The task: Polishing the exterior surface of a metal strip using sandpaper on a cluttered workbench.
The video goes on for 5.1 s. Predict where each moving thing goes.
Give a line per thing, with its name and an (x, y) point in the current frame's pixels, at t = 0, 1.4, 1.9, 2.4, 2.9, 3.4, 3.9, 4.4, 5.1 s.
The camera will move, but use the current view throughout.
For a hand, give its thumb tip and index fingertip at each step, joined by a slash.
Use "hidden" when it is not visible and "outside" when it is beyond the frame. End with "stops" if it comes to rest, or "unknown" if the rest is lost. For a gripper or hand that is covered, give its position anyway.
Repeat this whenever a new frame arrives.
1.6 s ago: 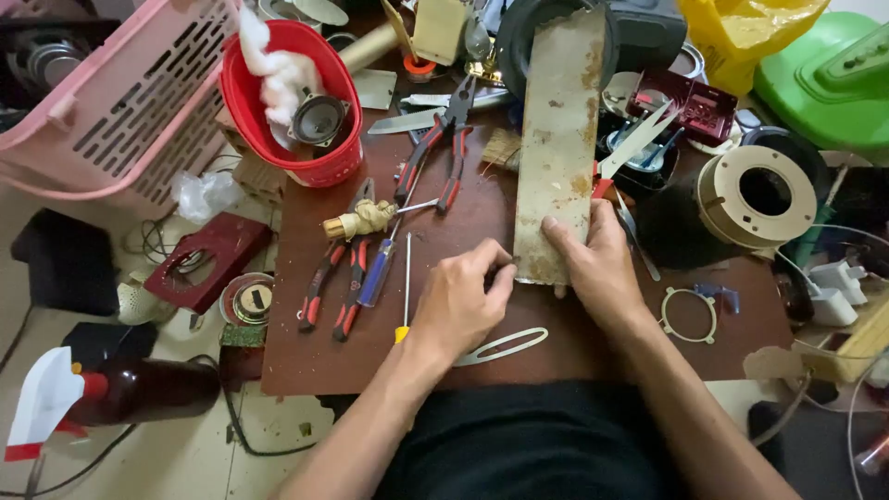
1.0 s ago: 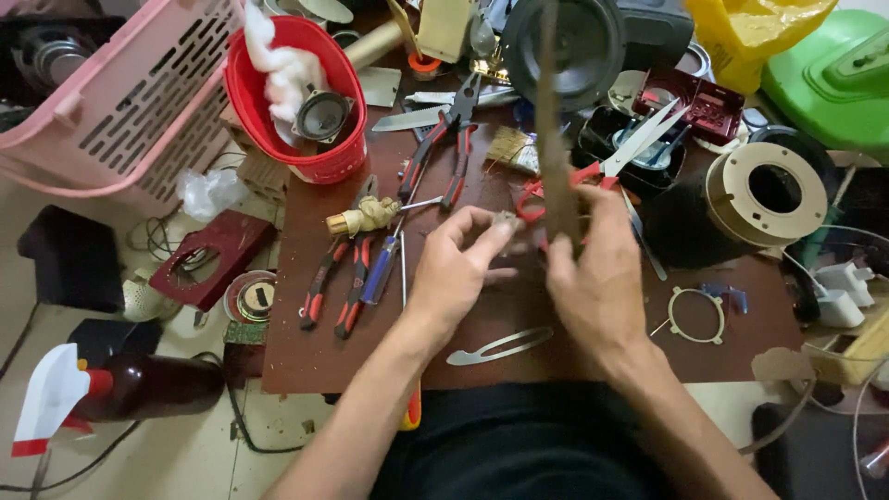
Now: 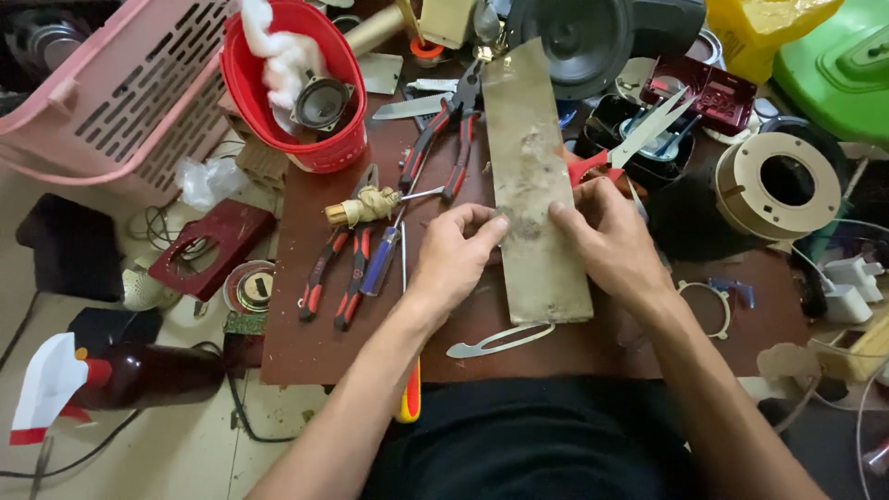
razor blade: (501, 215) (505, 230) (504, 233) (504, 226) (505, 223) (508, 223) (507, 228) (509, 176) (497, 210)
yellow and red screwdriver: (410, 385) (410, 385) (410, 385) (410, 385) (410, 385) (410, 385) (410, 385) (403, 348) (391, 280)
left hand: (507, 222)/(508, 223) (502, 233)/(496, 239) (500, 239)/(494, 243) (502, 233)/(498, 237) (502, 233)/(498, 237) (503, 227)/(501, 234) (506, 234)/(497, 237) (512, 186)/(504, 189) (501, 212)/(494, 216)

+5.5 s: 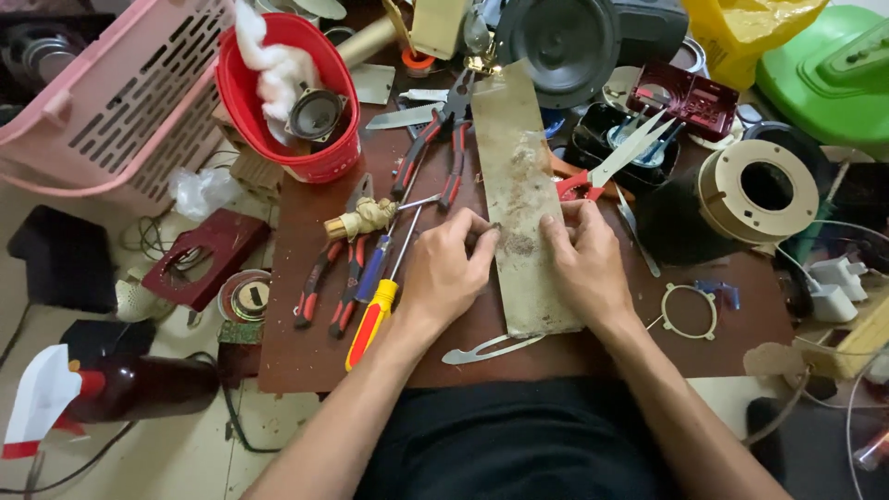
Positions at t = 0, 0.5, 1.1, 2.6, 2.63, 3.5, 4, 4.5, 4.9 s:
razor blade: (496, 226) (469, 191) (506, 225) (509, 233) (509, 230) (509, 236) (509, 239) (503, 218) (501, 220)
left hand: (493, 235)/(488, 237) (472, 196)/(473, 207) (507, 230)/(503, 230) (509, 241)/(501, 244) (509, 238)/(500, 242) (510, 246)/(502, 249) (509, 247)/(501, 250) (503, 225)/(499, 228) (504, 226)/(499, 228)
right hand: (546, 217)/(546, 212) (551, 217)/(551, 211) (547, 218)/(549, 208) (551, 215)/(551, 207) (551, 215)/(551, 207) (551, 216)/(551, 204) (553, 216)/(551, 205) (537, 220)/(548, 206) (537, 221)/(558, 197)

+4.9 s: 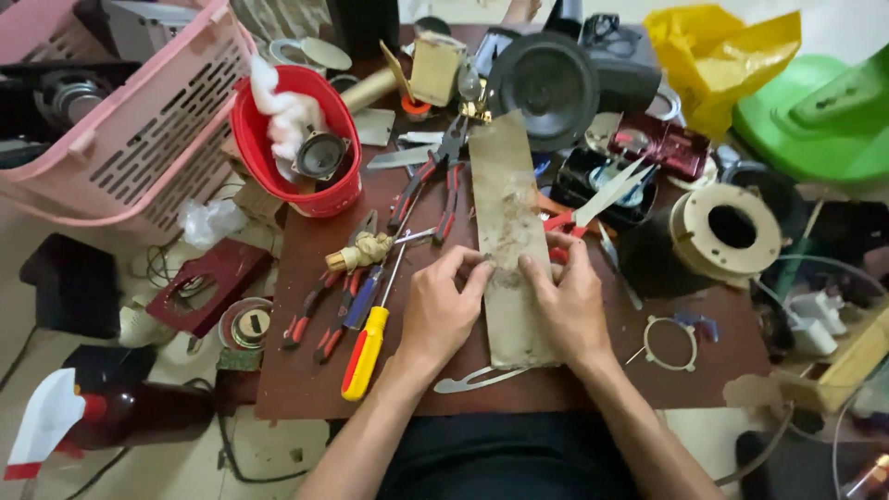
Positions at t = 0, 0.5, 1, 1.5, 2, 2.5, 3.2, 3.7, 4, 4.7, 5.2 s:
razor blade: (489, 258) (492, 271) (491, 275) (490, 262) (492, 264) (492, 266) (493, 276) (496, 274) (496, 273) (494, 272) (492, 280)
left hand: (491, 264)/(487, 265) (491, 280)/(486, 284) (490, 281)/(485, 285) (488, 270)/(483, 273) (492, 273)/(485, 277) (493, 276)/(486, 279) (495, 284)/(488, 289) (497, 284)/(488, 287) (497, 282)/(490, 285) (493, 280)/(489, 282) (492, 288)/(489, 290)

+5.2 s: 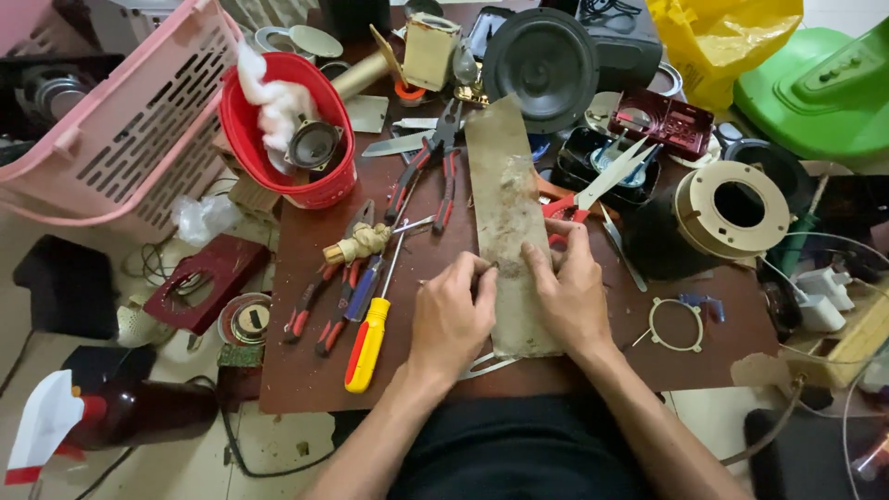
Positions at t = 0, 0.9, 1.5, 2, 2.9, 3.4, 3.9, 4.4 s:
long rusty metal strip: (511, 226) (510, 226) (512, 223) (508, 195) (556, 212) (573, 212) stops
razor blade: (493, 265) (488, 261) (490, 243) (448, 245) (459, 242) (480, 235) (486, 245) (479, 232)
left hand: (494, 274)/(490, 277) (486, 268)/(479, 270) (490, 247)/(484, 246) (445, 253)/(446, 259) (457, 251)/(448, 252) (478, 238)/(473, 239) (484, 250)/(474, 250) (477, 237)/(467, 239)
right hand: (528, 247)/(541, 224) (529, 247)/(542, 226) (530, 249)/(544, 221) (527, 240)/(537, 229) (517, 248)/(522, 247) (516, 258)/(525, 258) stops

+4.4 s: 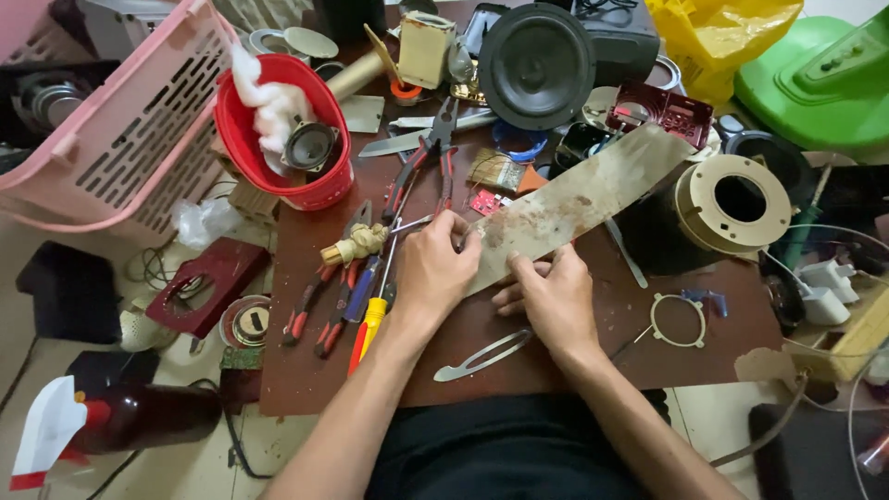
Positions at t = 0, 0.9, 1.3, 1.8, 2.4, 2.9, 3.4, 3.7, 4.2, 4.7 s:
long rusty metal strip: (567, 208) (570, 207) (570, 206) (573, 201) (567, 207) (572, 208) (566, 202) (567, 207) (554, 235) (583, 216)
razor blade: (478, 231) (485, 236) (481, 234) (488, 244) (475, 232) (478, 235) (475, 245) (442, 233) (459, 253) (458, 256)
left hand: (476, 236)/(466, 237) (488, 242)/(477, 245) (483, 242)/(471, 246) (490, 250)/(478, 253) (475, 238)/(466, 239) (482, 240)/(473, 244) (476, 249)/(468, 252) (443, 238)/(440, 243) (462, 258)/(452, 246) (461, 261)/(462, 250)
right hand: (513, 254)/(524, 259) (512, 256)/(522, 257) (513, 256)/(521, 257) (512, 254)/(522, 254) (514, 256)/(524, 258) (516, 254)/(524, 252) (514, 256)/(524, 245) (527, 264)/(534, 241) (574, 258)/(565, 263) (603, 245)/(590, 255)

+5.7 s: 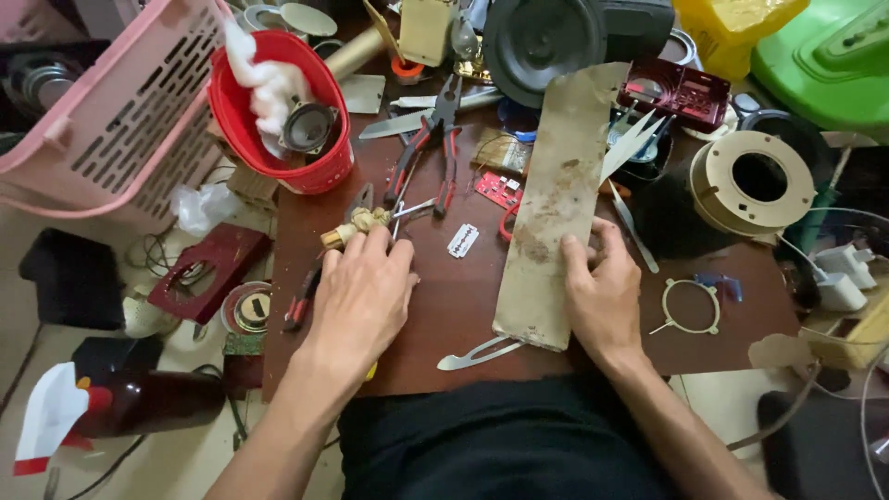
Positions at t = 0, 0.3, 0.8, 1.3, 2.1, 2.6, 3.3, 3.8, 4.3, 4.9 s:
small dark sandpaper piece: hidden hidden hidden (520, 251) (537, 264) (529, 261) (531, 234) (524, 263) (515, 246) (516, 262)
left hand: (411, 278)/(400, 270) (411, 274)/(410, 268) (455, 274)/(459, 261) (521, 278)/(526, 256) (537, 275)/(533, 266) (521, 271)/(524, 263) (525, 238)/(520, 241) (518, 270)/(516, 272) (516, 253)/(511, 257) (517, 275)/(509, 274)

